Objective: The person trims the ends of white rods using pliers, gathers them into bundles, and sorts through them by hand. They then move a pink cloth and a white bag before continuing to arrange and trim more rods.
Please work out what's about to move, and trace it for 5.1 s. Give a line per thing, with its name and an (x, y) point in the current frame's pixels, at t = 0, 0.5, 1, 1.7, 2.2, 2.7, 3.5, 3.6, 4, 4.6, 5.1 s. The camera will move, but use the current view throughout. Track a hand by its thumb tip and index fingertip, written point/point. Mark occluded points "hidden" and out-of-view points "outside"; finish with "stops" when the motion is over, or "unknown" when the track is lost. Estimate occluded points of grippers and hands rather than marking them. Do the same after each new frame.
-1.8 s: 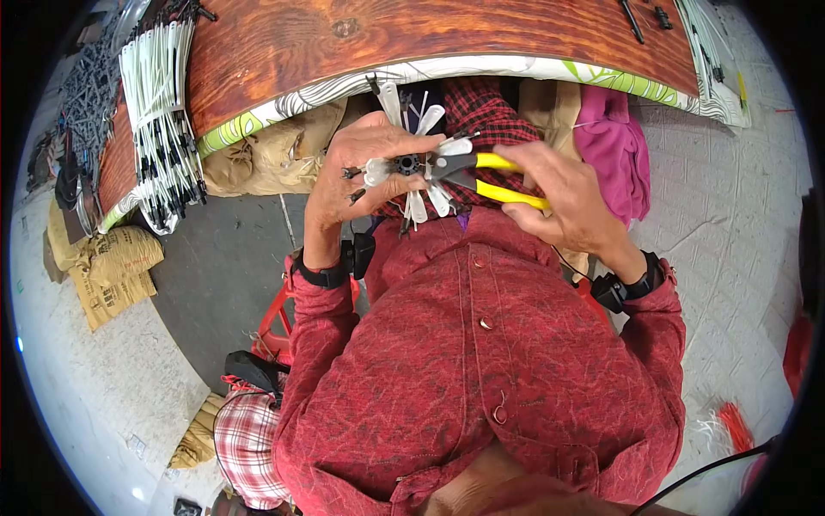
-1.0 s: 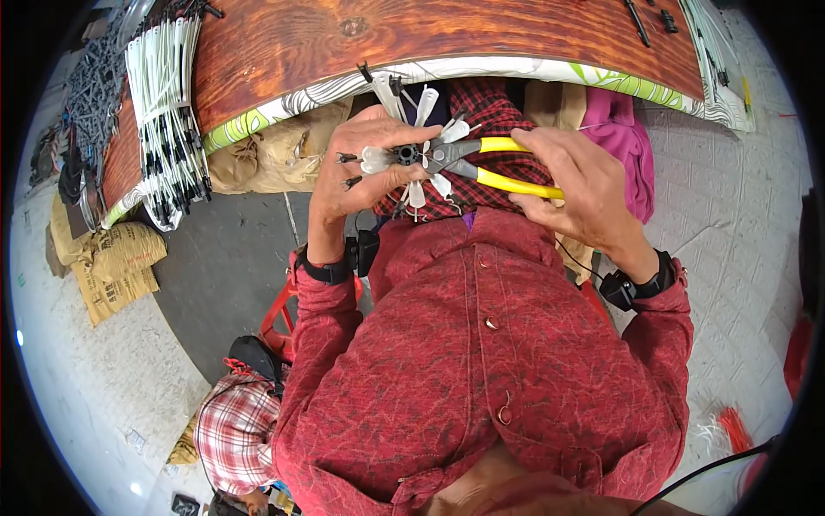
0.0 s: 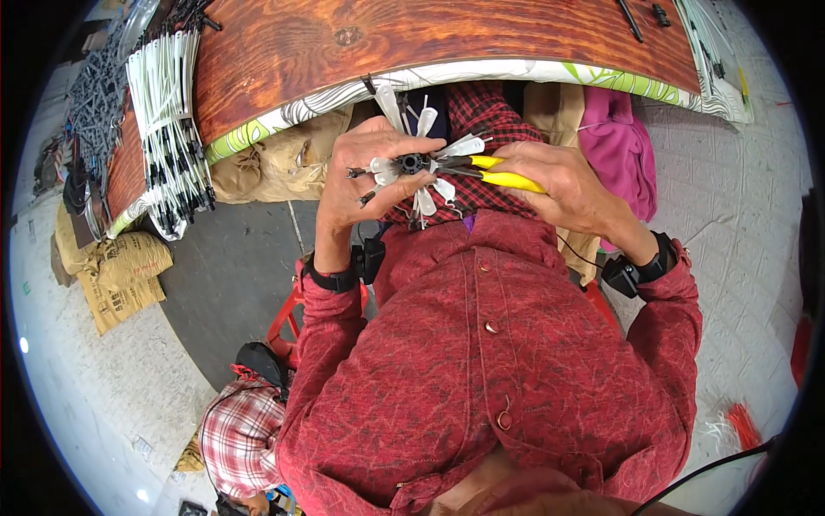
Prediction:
yellow-handled pliers: (485, 170) (486, 167) (487, 173) (487, 173) (487, 176) (502, 144) (501, 12) stops
assembled white umbrella rib frame: (411, 164) (413, 167) (413, 170) (413, 168) (419, 166) (379, 146) (369, 143) (372, 141) (376, 141) (377, 151) (367, 169)
left hand: (428, 179)/(440, 144) (427, 183)/(442, 150) (430, 185)/(442, 158) (433, 185)/(441, 159) (440, 182)/(446, 155) (400, 165)/(403, 136) (388, 156)/(386, 139) (391, 156)/(388, 134) (390, 162)/(388, 136) (396, 167)/(392, 145) (367, 180)/(374, 174)
right hand: (517, 187)/(497, 169) (519, 181)/(499, 166) (512, 192)/(497, 174) (500, 199)/(515, 178) (503, 200)/(514, 181) (513, 175)/(513, 156) (496, 83)/(505, 74) (483, 115)/(488, 102) (451, 167)/(444, 125) (480, 66)/(459, 23) (453, 142)/(441, 91)

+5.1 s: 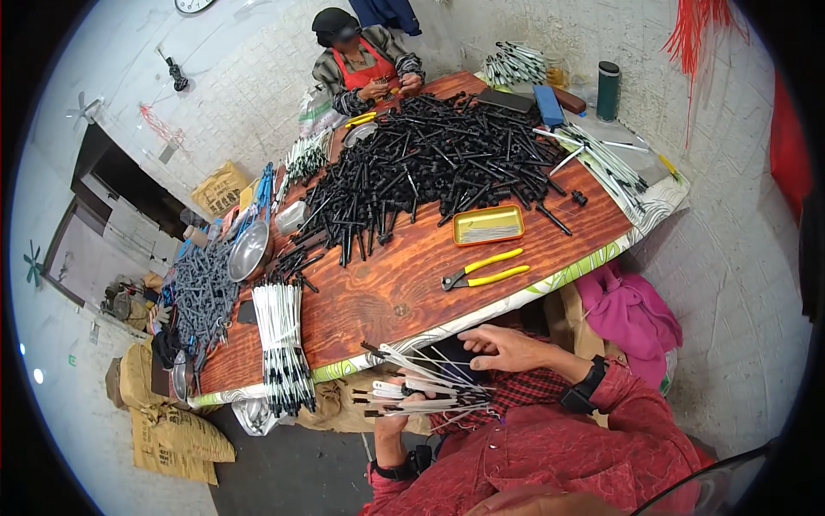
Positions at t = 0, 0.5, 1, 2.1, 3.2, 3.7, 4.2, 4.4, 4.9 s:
assembled white umbrella rib frame: (423, 388) (412, 355) (429, 347) (438, 366) (379, 330) (358, 339) (343, 328) (326, 334) (335, 333)
left hand: (423, 394)/(427, 390) (389, 359)/(395, 344) (379, 338)/(396, 316) (473, 380)/(458, 341) (364, 349)/(371, 314) (356, 372)/(325, 350) (336, 365)/(326, 341) (315, 371)/(308, 352) (425, 386)/(427, 369)
right hand: (475, 364)/(463, 334) (483, 373)/(443, 351) (479, 388)/(455, 361) (477, 419)/(460, 371) (502, 384)/(495, 381) stops

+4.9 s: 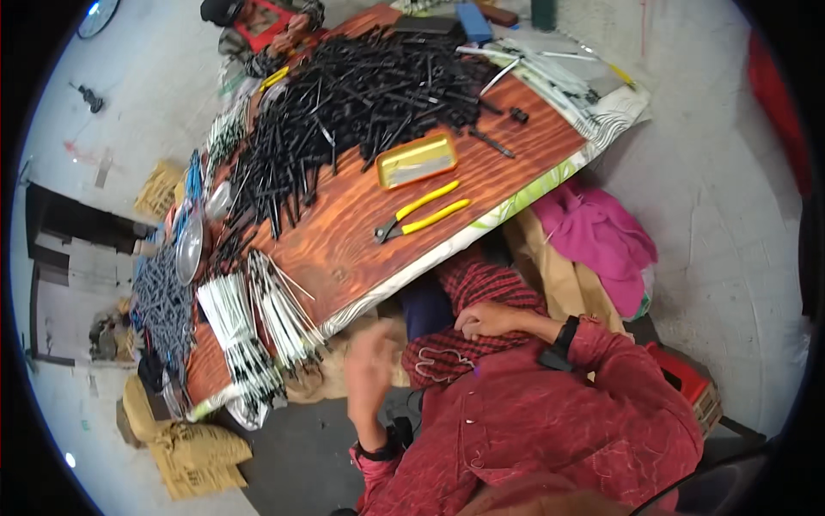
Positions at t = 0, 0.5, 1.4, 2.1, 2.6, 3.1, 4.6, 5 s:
bunch of loose white ribs: (544, 75) (544, 75) (546, 80) (542, 80) (549, 72) (516, 88) (493, 108) (500, 107)
left hand: (384, 352)/(383, 334) (452, 340)/(445, 333) (458, 334)/(453, 323) (454, 338)/(450, 328) (454, 338)/(450, 328) (457, 339)/(453, 328) (455, 346)/(452, 332) (454, 338)/(454, 323)
right hand: (469, 329)/(463, 329) (583, 156)/(569, 150) (558, 111)/(574, 107) (564, 110)/(568, 104) (573, 102)/(581, 96) (547, 125)/(545, 123) (537, 110)/(545, 109) (540, 102)/(537, 110)

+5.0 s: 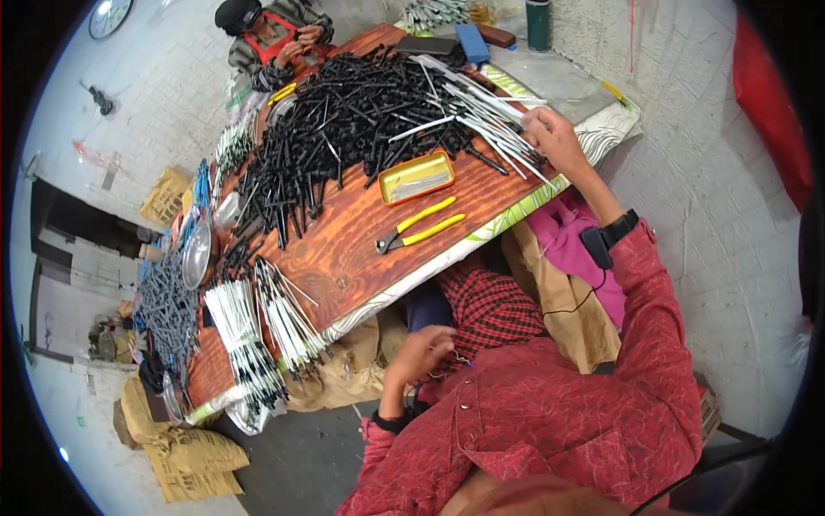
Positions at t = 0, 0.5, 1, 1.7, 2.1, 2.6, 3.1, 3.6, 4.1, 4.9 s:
white hinged umbrella rib: (474, 88) (402, 270) (396, 297) (389, 269) (382, 274) (388, 294) (384, 292) (391, 291) stops
left hand: (449, 344)/(450, 329) (366, 269)/(367, 253) (353, 277)/(359, 263) (346, 271)/(352, 257) (349, 271)/(351, 263) (348, 281)/(344, 261) (346, 278)/(345, 262) (348, 279)/(350, 267) (345, 276)/(347, 265) (353, 279)/(352, 267)
right hand: (529, 120)/(527, 128) (459, 271)/(466, 268) (451, 300)/(453, 323) (448, 283)/(451, 289) (445, 291)/(448, 292) (440, 313)/(443, 325) (534, 156)/(540, 150) (535, 161)/(542, 153) (528, 143)/(532, 137) (537, 110)/(535, 113)

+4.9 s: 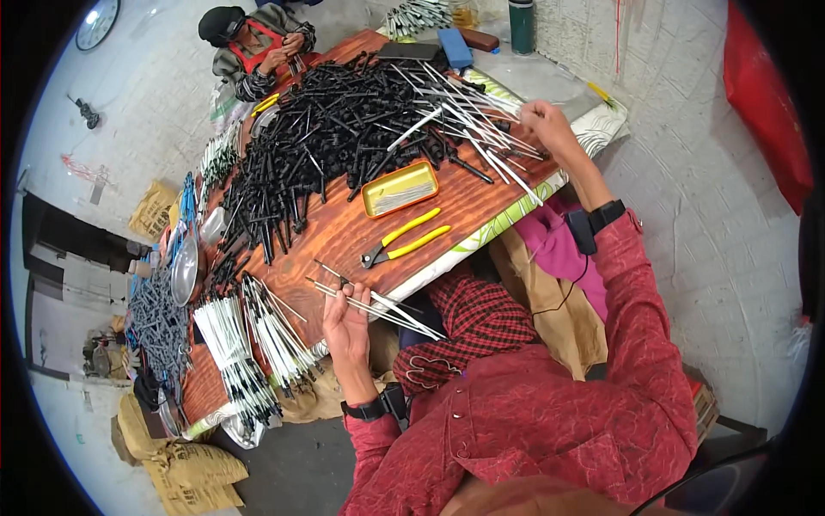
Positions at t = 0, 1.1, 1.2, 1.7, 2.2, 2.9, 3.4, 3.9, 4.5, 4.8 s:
white hinged umbrella rib: (379, 304) (378, 306) (379, 303) (391, 305) (355, 304) (357, 320) (345, 319) (350, 307) stops
white hinged umbrella rib: (474, 94) (450, 63) (441, 52) (407, 64) (394, 224) (396, 275) (386, 257) (366, 277) (363, 285) (363, 287)
left hand: (339, 294)/(337, 282) (342, 297)/(339, 287) (344, 299)/(342, 289) (346, 295)/(341, 282) (312, 294)/(310, 279) (345, 317)/(333, 307) (345, 310)/(327, 298) (321, 291)/(315, 275) (319, 292)/(317, 278) (316, 292)/(315, 284)
right hand: (523, 114)/(521, 118) (484, 89)/(471, 83) (476, 86)/(465, 74) (482, 132)/(476, 119) (504, 218)/(498, 210) (497, 226)/(490, 221) (480, 233)/(475, 227) (445, 307)/(447, 298) (437, 308)/(444, 299) (438, 315)/(446, 306)

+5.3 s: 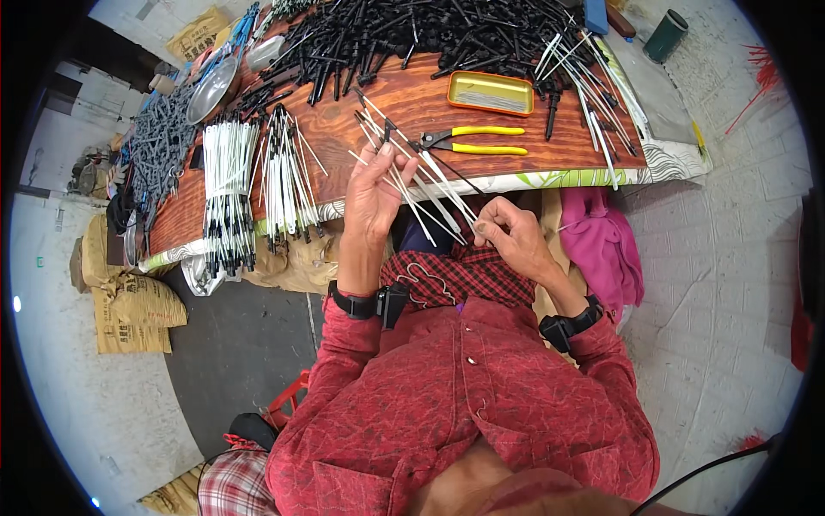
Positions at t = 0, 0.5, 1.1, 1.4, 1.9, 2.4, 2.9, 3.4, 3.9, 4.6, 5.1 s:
white hinged umbrella rib: (412, 191) (411, 183) (409, 193) (398, 199) (399, 193) (402, 191) (413, 196) (394, 196) (393, 179) (398, 184) (415, 211)
white hinged umbrella rib: (556, 55) (556, 55) (556, 55) (556, 55) (556, 55) (561, 39) (503, 44) (425, 131) (421, 149) (437, 180) hidden
left hand: (384, 151)/(382, 140) (380, 145)/(382, 127) (366, 144)/(379, 139) (359, 143)/(370, 140) (359, 140)/(369, 137) (363, 138)/(373, 136) (372, 142)/(384, 132) (352, 133)/(374, 115) (364, 133)/(371, 117) (374, 147)/(394, 138) (398, 157)/(422, 155)
right hand: (479, 225)/(485, 227) (473, 226)/(475, 231) (555, 151)/(555, 149) (603, 136)/(613, 137) (585, 86)/(590, 93) (553, 47)/(558, 61) (566, 102)/(554, 98) (512, 186)/(513, 177) (484, 206)/(487, 205) (462, 231)/(465, 230) (445, 246)/(427, 203)

